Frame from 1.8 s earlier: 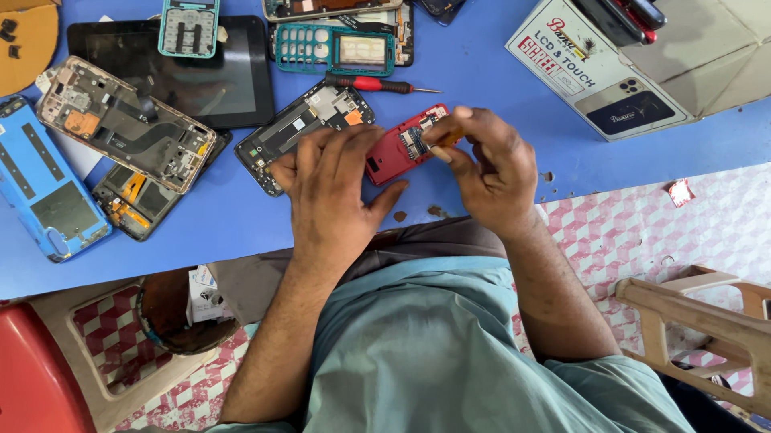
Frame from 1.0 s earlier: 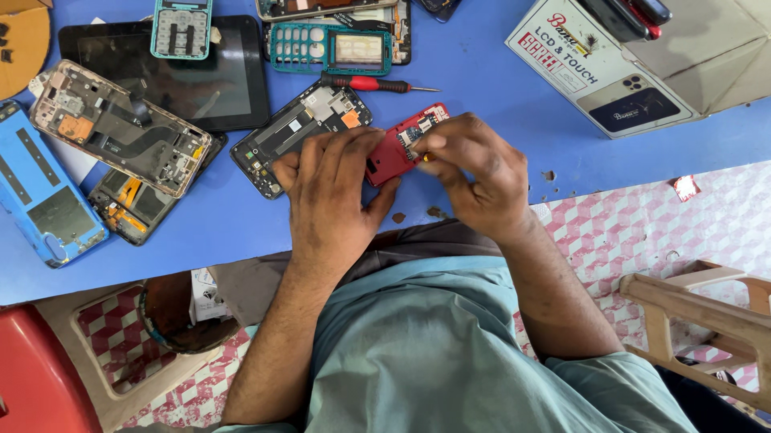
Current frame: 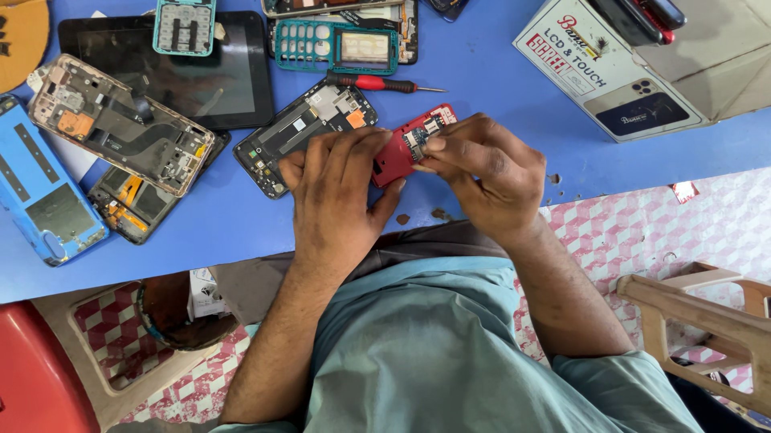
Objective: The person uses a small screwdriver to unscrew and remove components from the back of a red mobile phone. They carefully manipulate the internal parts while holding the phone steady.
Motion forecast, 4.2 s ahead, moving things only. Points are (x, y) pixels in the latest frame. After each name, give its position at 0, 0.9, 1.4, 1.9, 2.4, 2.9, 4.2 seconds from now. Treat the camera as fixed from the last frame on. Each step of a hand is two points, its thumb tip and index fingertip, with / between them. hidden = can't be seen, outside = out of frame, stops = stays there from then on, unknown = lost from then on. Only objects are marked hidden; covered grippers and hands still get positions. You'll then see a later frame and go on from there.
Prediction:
gold precision screwdriver: (433, 157) (429, 161) (535, 118) (537, 114) (527, 107) (498, 136) (511, 132)
left hand: (402, 186)/(383, 133) (402, 187)/(383, 135) (400, 184)/(388, 131) (395, 183)/(392, 133) (379, 171)/(394, 134) (388, 178)/(397, 159) (394, 185)/(375, 118)
right hand: (425, 155)/(435, 138) (451, 156)/(438, 144) (526, 117)/(590, 88) (533, 105)/(591, 74) (518, 102)/(563, 62) (492, 143)/(480, 127) (495, 126)/(501, 113)

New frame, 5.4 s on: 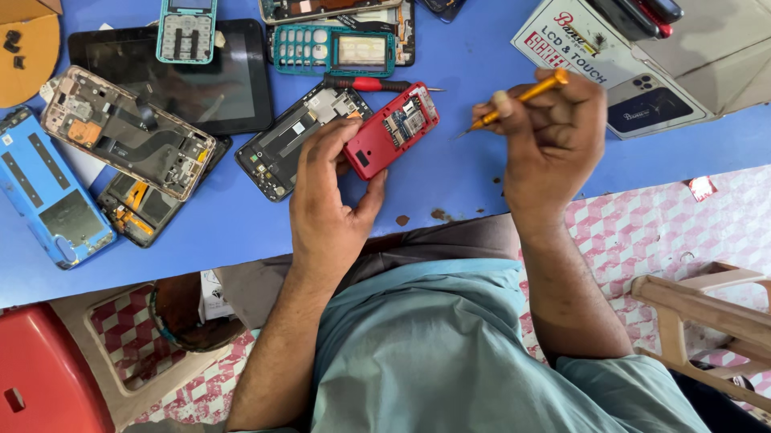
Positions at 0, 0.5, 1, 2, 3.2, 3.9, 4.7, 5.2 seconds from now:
red keypad mobile phone: (392, 131) (400, 129) (407, 134) (423, 151) (423, 149) (416, 147) stops
gold precision screwdriver: (511, 107) (507, 107) (520, 94) (520, 92) (488, 106) (491, 101) (501, 121) (484, 139)
left hand: (385, 170)/(351, 121) (381, 167)/(360, 123) (395, 178)/(369, 126) (343, 145)/(342, 130) (396, 137)/(392, 125) (347, 153)/(347, 130) (397, 172)/(370, 133) (400, 188)/(385, 129)
right hand: (510, 94)/(546, 84) (502, 94)/(535, 92) (518, 82)/(545, 86) (524, 83)/(548, 70) (494, 97)/(518, 84) (497, 91)/(523, 80) (506, 112)/(531, 102) (486, 136)/(533, 102)

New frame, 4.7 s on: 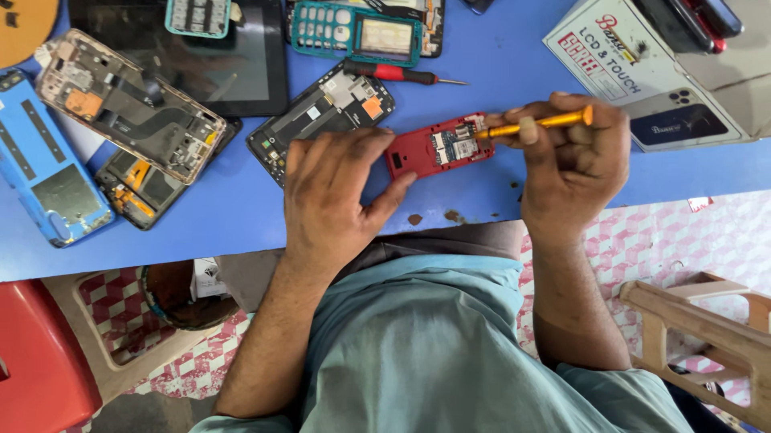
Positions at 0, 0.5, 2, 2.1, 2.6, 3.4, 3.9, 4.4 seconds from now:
red keypad mobile phone: (440, 147) (434, 145) (434, 159) (432, 160) (429, 164) (431, 161) (435, 155) (426, 137)
gold precision screwdriver: (525, 127) (507, 146) (520, 112) (486, 108) (440, 96) (457, 99) (511, 92) (542, 122)
left hand: (412, 175)/(388, 134) (413, 190)/(402, 129) (400, 178)/(402, 166) (398, 182)/(403, 164) (404, 186)/(403, 167) (405, 189)/(400, 177) (399, 185)/(399, 168) (405, 180)/(397, 124)
right hand: (531, 118)/(559, 109) (509, 143)/(564, 111) (466, 124)/(468, 105) (450, 125)/(462, 80) (429, 113)/(461, 45) (445, 103)/(457, 74) (487, 91)/(531, 55) (539, 116)/(604, 81)

